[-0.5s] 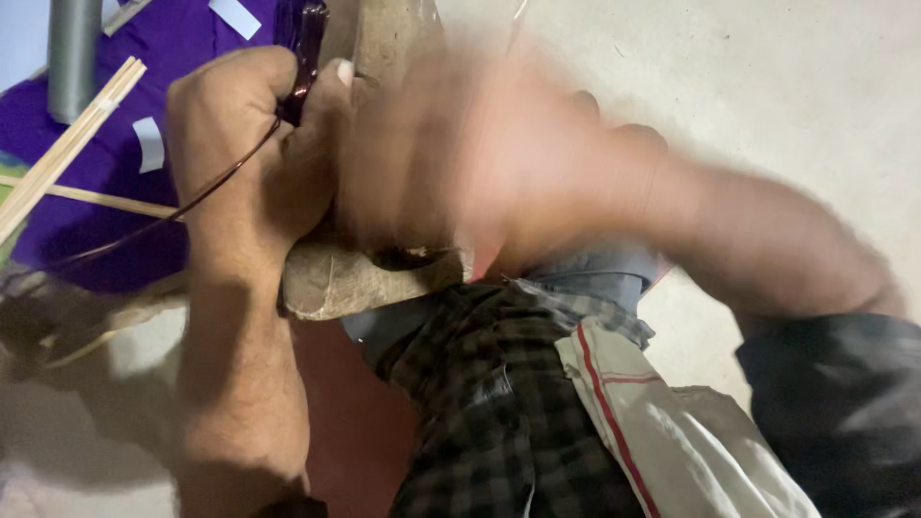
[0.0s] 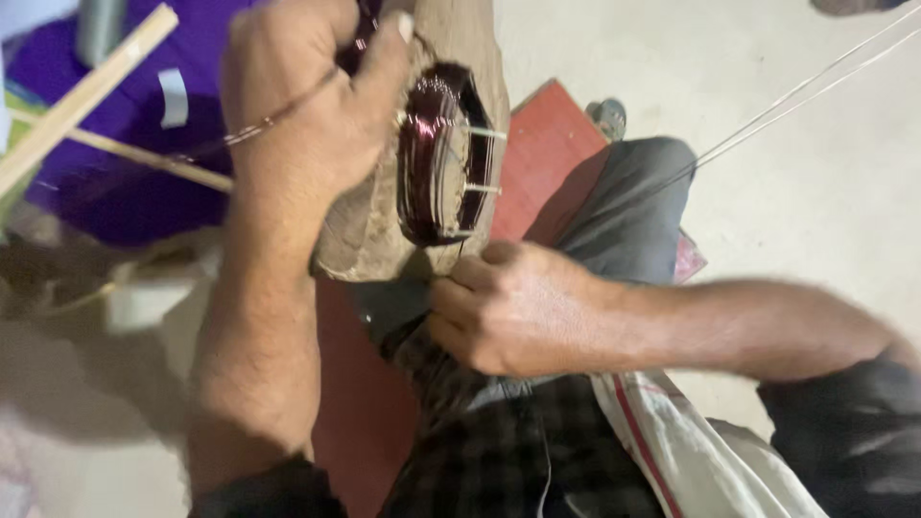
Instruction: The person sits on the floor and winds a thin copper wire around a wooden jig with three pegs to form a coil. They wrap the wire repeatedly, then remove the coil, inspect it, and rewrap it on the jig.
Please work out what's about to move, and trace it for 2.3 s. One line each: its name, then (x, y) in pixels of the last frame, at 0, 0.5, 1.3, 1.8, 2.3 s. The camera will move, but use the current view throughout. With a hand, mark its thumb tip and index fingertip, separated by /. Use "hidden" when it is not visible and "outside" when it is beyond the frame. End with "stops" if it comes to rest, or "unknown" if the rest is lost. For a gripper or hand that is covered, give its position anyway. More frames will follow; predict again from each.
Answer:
thin copper wire strand: (748, 129) (626, 214) (627, 60) (567, 82) (533, 95)
left hand: (394, 26)/(369, 70) (403, 35)/(373, 85) (405, 37)/(356, 90) (446, 185)/(338, 65) (404, 176)/(276, 55)
right hand: (489, 288)/(484, 285) (489, 274)/(480, 265) (507, 258)/(502, 253) (505, 165)/(516, 182) (615, 116)/(623, 136)

